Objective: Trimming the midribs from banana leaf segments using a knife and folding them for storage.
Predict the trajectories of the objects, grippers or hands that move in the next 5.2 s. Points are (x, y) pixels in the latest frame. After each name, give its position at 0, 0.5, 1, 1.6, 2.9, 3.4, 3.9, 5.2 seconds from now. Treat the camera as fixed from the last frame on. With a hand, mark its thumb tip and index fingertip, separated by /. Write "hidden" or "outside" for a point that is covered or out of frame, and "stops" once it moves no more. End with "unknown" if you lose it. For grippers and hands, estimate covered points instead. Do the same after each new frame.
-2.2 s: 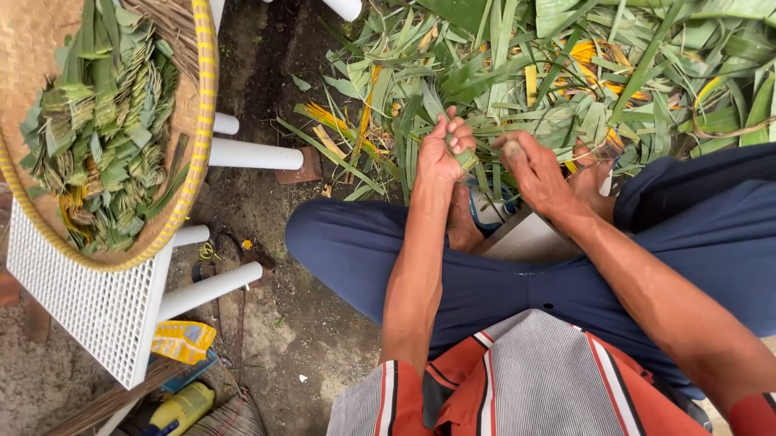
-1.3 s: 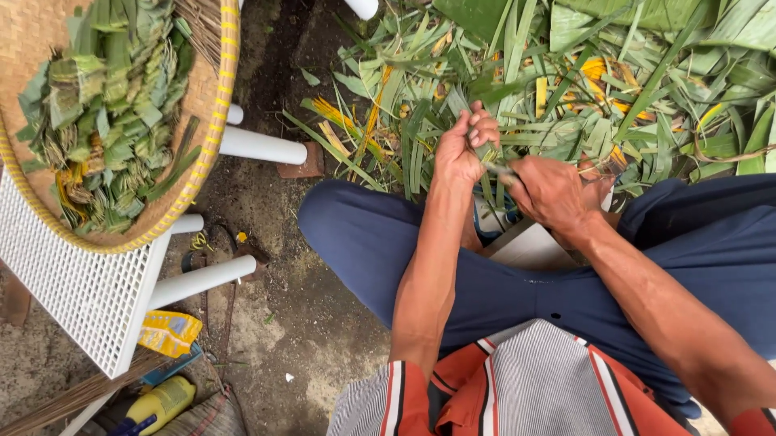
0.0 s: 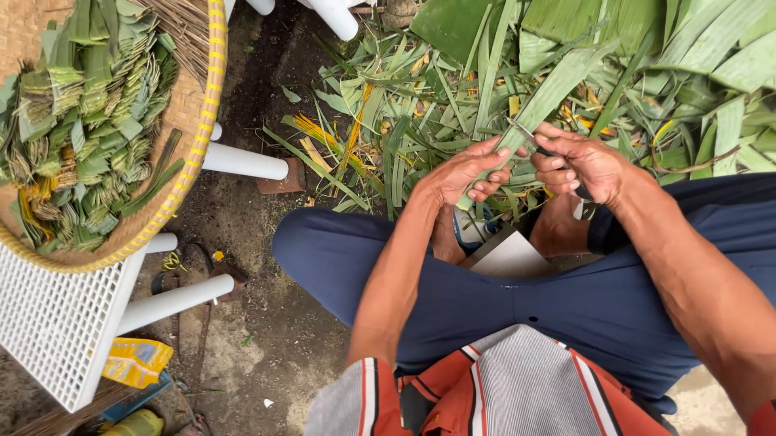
small knife with dark handle: (540, 145) (538, 146) (533, 152) (540, 150) (537, 144) (537, 139) (541, 140) (547, 1)
bunch of green banana leaf strips: (531, 119) (530, 113) (522, 124) (528, 121) (535, 113) (546, 97) (536, 106) outside
left hand: (506, 147)/(520, 141) (498, 143)/(520, 145) (499, 154)/(515, 151) (502, 152)/(524, 148) (496, 130)/(520, 155) (502, 127)/(518, 171) (490, 131)/(535, 147) outside/(546, 4)
right hand: (545, 140)/(536, 128) (538, 137)/(537, 138) (535, 143)/(537, 143) (542, 143)/(550, 141) (540, 142)/(523, 136) (552, 143)/(528, 123) (553, 141)/(528, 120) (563, 4)/(536, 2)

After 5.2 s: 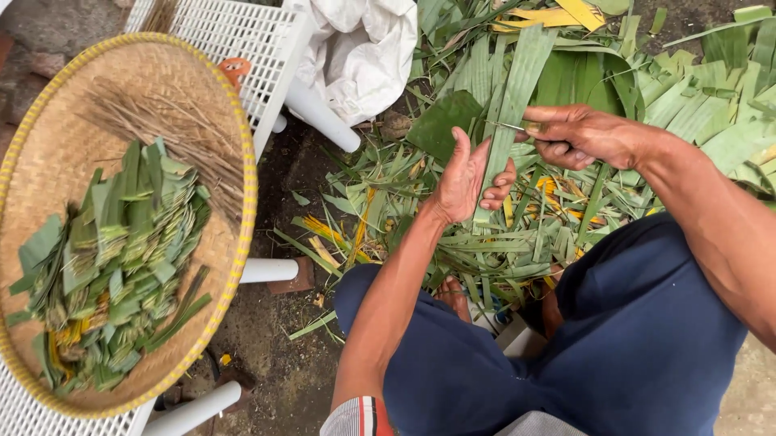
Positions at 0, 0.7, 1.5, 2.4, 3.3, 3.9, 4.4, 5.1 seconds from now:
small knife with dark handle: (524, 130) (573, 126) (561, 136) (554, 135) (540, 138) (538, 144) (536, 149) (538, 167)
bunch of green banana leaf strips: (514, 103) (563, 108) (551, 109) (547, 106) (556, 80) (565, 81) (496, 204) (482, 240)
left hand: (454, 126)/(524, 135) (541, 140)/(567, 136) (504, 125)/(556, 144) (512, 139)/(549, 146) (514, 155)/(532, 152) (474, 133)/(523, 152) (508, 173)/(520, 171) (512, 192)/(518, 185)
right hand: (538, 133)/(514, 129) (585, 131)/(574, 133) (570, 135)/(548, 142) (564, 137)/(546, 142) (555, 146)/(530, 129) (558, 155)/(552, 154) (541, 158)/(502, 135) (542, 181)/(556, 192)

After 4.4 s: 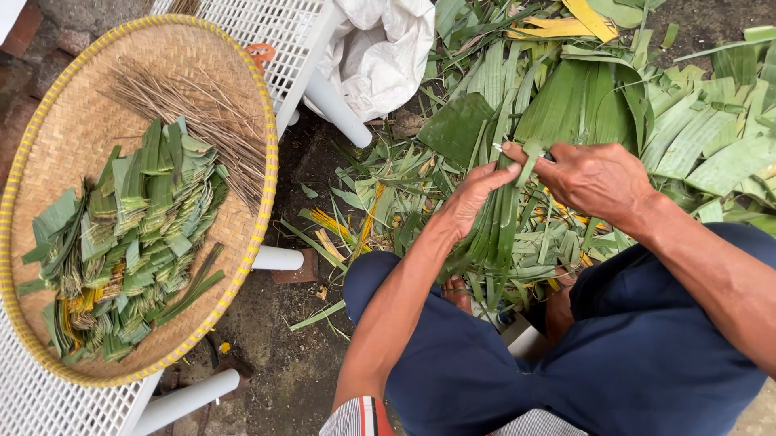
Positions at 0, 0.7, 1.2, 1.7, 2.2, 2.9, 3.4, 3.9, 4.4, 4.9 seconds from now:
small knife with dark handle: (542, 155) (542, 173) (542, 185) (542, 188) (527, 198) (526, 217) (526, 231) (526, 227) (619, 151) (592, 161)
bunch of green banana leaf strips: (500, 208) (484, 243) (474, 247) (474, 253) (455, 263) (454, 280) (455, 289) (469, 293) (399, 303) (458, 206)
single narrow banana leaf strip: hidden (539, 164) (529, 176) (530, 195) (516, 200) (497, 215) (498, 221) (502, 220) (443, 247) (385, 126)
left hand: (513, 177)/(524, 177) (516, 197)/(521, 191) (509, 216)/(525, 205) (509, 222)/(530, 210) (498, 232)/(499, 235) (504, 250)/(488, 253) (502, 263)/(488, 269) (516, 257)/(501, 261) (444, 262)/(429, 258) (444, 158)/(443, 163)
right hand: (546, 164)/(509, 139) (546, 187)/(559, 199) (547, 196)/(554, 206) (546, 201)/(545, 205) (535, 209)/(531, 212) (534, 231)/(515, 177) (542, 244)/(519, 189) (535, 242)/(518, 186) (643, 214)/(627, 167) (588, 180)/(579, 169)

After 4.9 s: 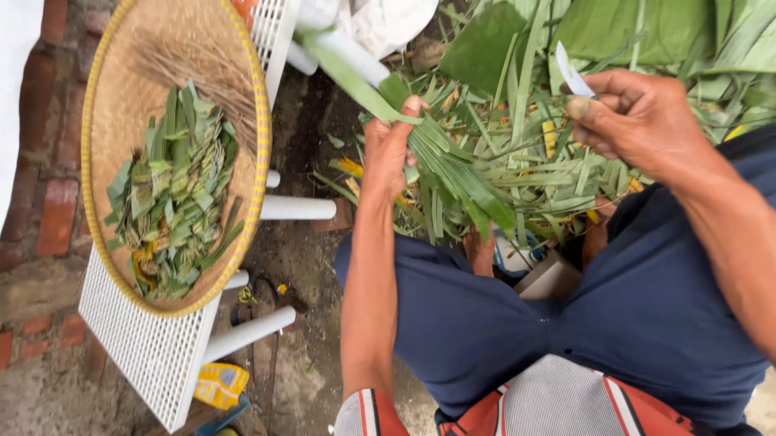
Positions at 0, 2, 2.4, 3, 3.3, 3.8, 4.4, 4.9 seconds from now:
small knife with dark handle: (580, 85) hidden hidden (548, 86) (508, 130) (527, 121) (571, 116) (576, 100)
bunch of green banana leaf strips: (443, 155) hidden (584, 153) (520, 116) (484, 155) (484, 175) (526, 190) (493, 160)
single narrow banana leaf strip: (354, 82) (63, 196) (64, 195) hidden hidden hidden hidden hidden
left hand: (419, 106)/(423, 111) (84, 203)/(104, 190) (90, 201)/(92, 209) (300, 164)/(299, 140) (466, 132)/(468, 111) (449, 136)/(458, 121) (527, 155)/(523, 146) (504, 162)/(501, 149)
right hand: (575, 109)/(567, 97) (602, 132)/(595, 100) (563, 192)/(550, 132) (526, 115)/(527, 107) (498, 161)/(509, 161) (509, 143)/(509, 144) (533, 132)/(539, 129) (573, 124)/(569, 125)

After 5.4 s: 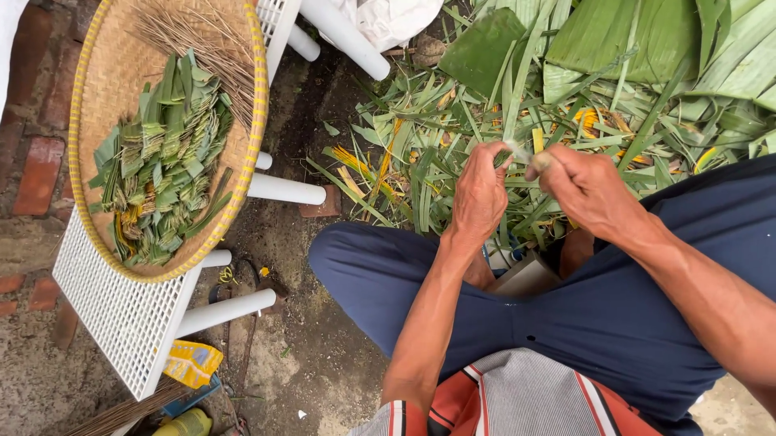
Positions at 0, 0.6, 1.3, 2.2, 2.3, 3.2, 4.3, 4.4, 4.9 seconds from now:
small knife with dark handle: (521, 154) (513, 160) (556, 142) (576, 149) (564, 157) (554, 180) (548, 187) stops
bunch of green banana leaf strips: (501, 160) (501, 170) (517, 173) (499, 162) (486, 167) (462, 127) (537, 153) stops
left hand: (503, 166)/(508, 145) (507, 166)/(508, 151) (506, 176)/(514, 149) (491, 191)/(513, 186) (474, 176)/(513, 175) (472, 154)/(482, 137) (517, 194)/(526, 188) (516, 194)/(524, 187) (512, 195)/(515, 192)
right hand: (545, 166)/(532, 180) (536, 170)/(557, 185) (537, 156)/(536, 179) (543, 163)/(549, 172) (535, 173)/(539, 181) (548, 159)/(523, 169) (553, 177)/(565, 200) stops

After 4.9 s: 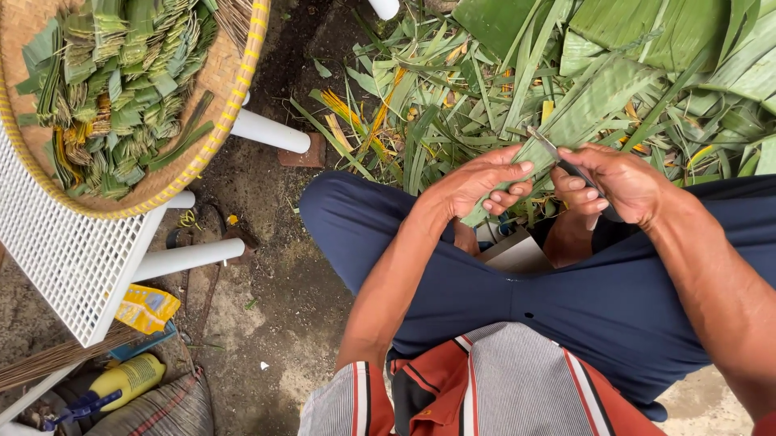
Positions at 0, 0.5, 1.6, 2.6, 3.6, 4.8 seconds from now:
small knife with dark handle: (564, 165) hidden (541, 158) (672, 55) (553, 177) (579, 147)
bunch of green banana leaf strips: (564, 131) (507, 191) (509, 184) (461, 210) (492, 186) (537, 142)
left hand: (529, 167)/(531, 165) (512, 126)/(524, 165) (528, 166)/(532, 172) (488, 203)/(486, 211) (516, 170)/(519, 183) (455, 111)/(529, 117)
right hand: (566, 154)/(580, 178) (554, 165)/(523, 123) (564, 174)/(542, 140) (680, 107)/(665, 106) (555, 166)/(533, 146) (541, 165)/(549, 162)

